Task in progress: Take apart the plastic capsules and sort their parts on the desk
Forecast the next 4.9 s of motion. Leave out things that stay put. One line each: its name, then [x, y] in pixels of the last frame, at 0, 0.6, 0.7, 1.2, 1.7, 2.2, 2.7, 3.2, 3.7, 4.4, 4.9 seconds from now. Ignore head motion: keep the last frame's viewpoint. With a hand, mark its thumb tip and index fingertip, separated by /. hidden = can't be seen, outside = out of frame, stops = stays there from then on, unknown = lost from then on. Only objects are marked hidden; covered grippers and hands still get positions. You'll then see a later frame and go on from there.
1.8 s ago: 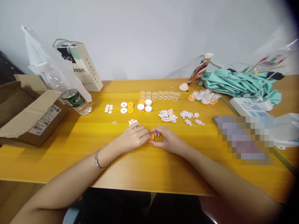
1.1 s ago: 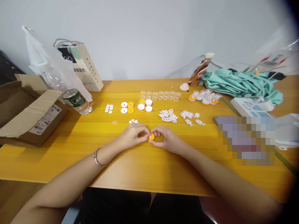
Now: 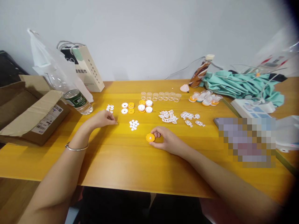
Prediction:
orange plastic disc: [150, 138] [150, 138] [150, 138] [125, 110] stops
small white disc: hidden hidden hidden [150, 139] [150, 139] [151, 139] [150, 140] [150, 141] [106, 111] stops
clear plastic capsule cover: hidden hidden hidden hidden hidden hidden [214, 99] [205, 97] [169, 123] [159, 134] [156, 136]
round white capsule base: hidden hidden hidden hidden hidden hidden hidden hidden [167, 126] [157, 136] [156, 138]
left hand: [115, 123]/[114, 123] [149, 144]/[152, 134] [149, 143]/[152, 135] [127, 113]/[125, 109] [126, 112]/[124, 109] [150, 141]/[154, 136] [150, 144]/[153, 142] [150, 141]/[152, 141] [107, 109]/[106, 111] [123, 111]/[125, 109] [155, 141]/[162, 133]
right hand: [152, 142]/[152, 137] [150, 147]/[152, 135] [150, 147]/[152, 135] [151, 147]/[154, 135] [151, 144]/[154, 136] [155, 145]/[156, 133] [209, 100]/[215, 95] [202, 100]/[208, 95] [166, 124]/[166, 115] [156, 142]/[156, 128] [154, 144]/[153, 138]

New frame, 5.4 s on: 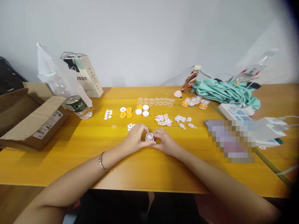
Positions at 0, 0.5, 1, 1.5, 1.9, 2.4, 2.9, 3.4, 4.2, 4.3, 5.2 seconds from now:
clear plastic capsule cover: [149, 137] [149, 138] [150, 137] [150, 141] [149, 137] [150, 137] [151, 137] [149, 138] [145, 127] [139, 116] [135, 101]
left hand: [154, 142]/[149, 132] [152, 145]/[157, 130] [151, 143]/[155, 127] [149, 142]/[158, 137] [151, 141]/[153, 132] [151, 142]/[156, 131] [150, 139]/[157, 135] [151, 144]/[159, 134] [145, 129]/[146, 121] [139, 117]/[139, 110] [146, 121]/[148, 118]

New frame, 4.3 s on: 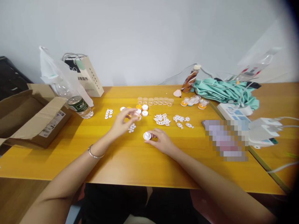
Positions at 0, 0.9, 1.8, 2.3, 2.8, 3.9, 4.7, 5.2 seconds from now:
clear plastic capsule cover: [137, 116] [135, 101] stops
small white plastic peg: hidden [148, 133] [143, 127] [143, 126] [145, 129] [147, 133] [148, 133] [145, 135]
white patterned cutout: hidden hidden hidden [144, 126] [146, 129] [148, 132] [149, 131] [157, 121]
left hand: [137, 117]/[137, 110] [144, 121]/[146, 119] [144, 129]/[146, 124] [144, 129]/[144, 124] [145, 132]/[147, 125] [144, 136]/[149, 131] [145, 137]/[150, 131] [144, 137]/[147, 132]
right hand: [145, 141]/[146, 136] [147, 139]/[146, 135] [147, 138]/[150, 122] [145, 129]/[145, 126] [147, 132]/[147, 129] [148, 132]/[146, 133] [150, 131]/[148, 130] [157, 120]/[159, 121]

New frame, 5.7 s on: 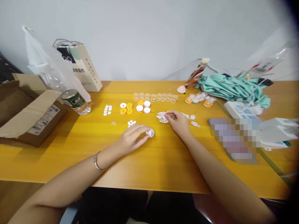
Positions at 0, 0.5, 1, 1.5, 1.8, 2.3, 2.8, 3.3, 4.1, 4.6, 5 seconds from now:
small white plastic peg: [148, 133] [147, 128] [148, 127] [148, 128] [148, 127] [150, 128] [150, 129] [150, 128] [149, 128] [145, 124] [148, 126]
white patterned cutout: hidden hidden hidden hidden hidden hidden [151, 128] [151, 128] [152, 128] [172, 111] [168, 113]
left hand: [147, 136]/[151, 130] [147, 132]/[149, 126] [149, 132]/[148, 126] [149, 133]/[151, 125] [146, 132]/[150, 122] [148, 133]/[153, 125] [145, 132]/[150, 125] [143, 131]/[151, 124] [149, 132]/[151, 126] [146, 129]/[146, 122] [148, 132]/[149, 124]
right hand: [165, 114]/[166, 115] [148, 132]/[145, 133] [150, 132]/[149, 132] [150, 133]/[149, 133] [152, 130]/[149, 128] [152, 128]/[150, 128] [152, 129]/[149, 129] [152, 129]/[149, 128] [151, 127]/[154, 128] [174, 112]/[174, 113] [168, 116]/[169, 114]

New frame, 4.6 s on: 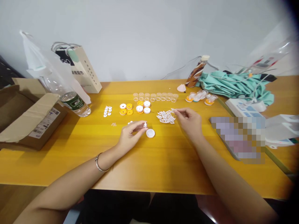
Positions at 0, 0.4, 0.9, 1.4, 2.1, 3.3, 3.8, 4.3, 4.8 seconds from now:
round white capsule base: [150, 133] [150, 133] [150, 133] [150, 133] [151, 133] [146, 107] stops
left hand: [146, 130]/[146, 123] [148, 132]/[149, 125] [149, 130]/[151, 130] [148, 130]/[151, 130] [151, 138]/[151, 130] [150, 137]/[150, 130] [148, 135]/[152, 129] [150, 133]/[150, 132] [148, 130]/[148, 129]
right hand: [174, 111]/[174, 112] [169, 115]/[169, 114] [151, 131]/[148, 130] [191, 114]/[191, 115] [149, 138]/[151, 132] [147, 110]/[149, 108] [152, 137]/[148, 130] [150, 136]/[151, 132] [150, 136]/[150, 132]

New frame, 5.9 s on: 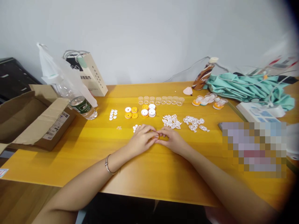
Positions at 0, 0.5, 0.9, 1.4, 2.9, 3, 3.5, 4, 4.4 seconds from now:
left hand: [157, 138]/[160, 137] [158, 137]/[158, 135] [158, 137]/[157, 136] [158, 136]/[157, 137] [155, 138]/[154, 136] stops

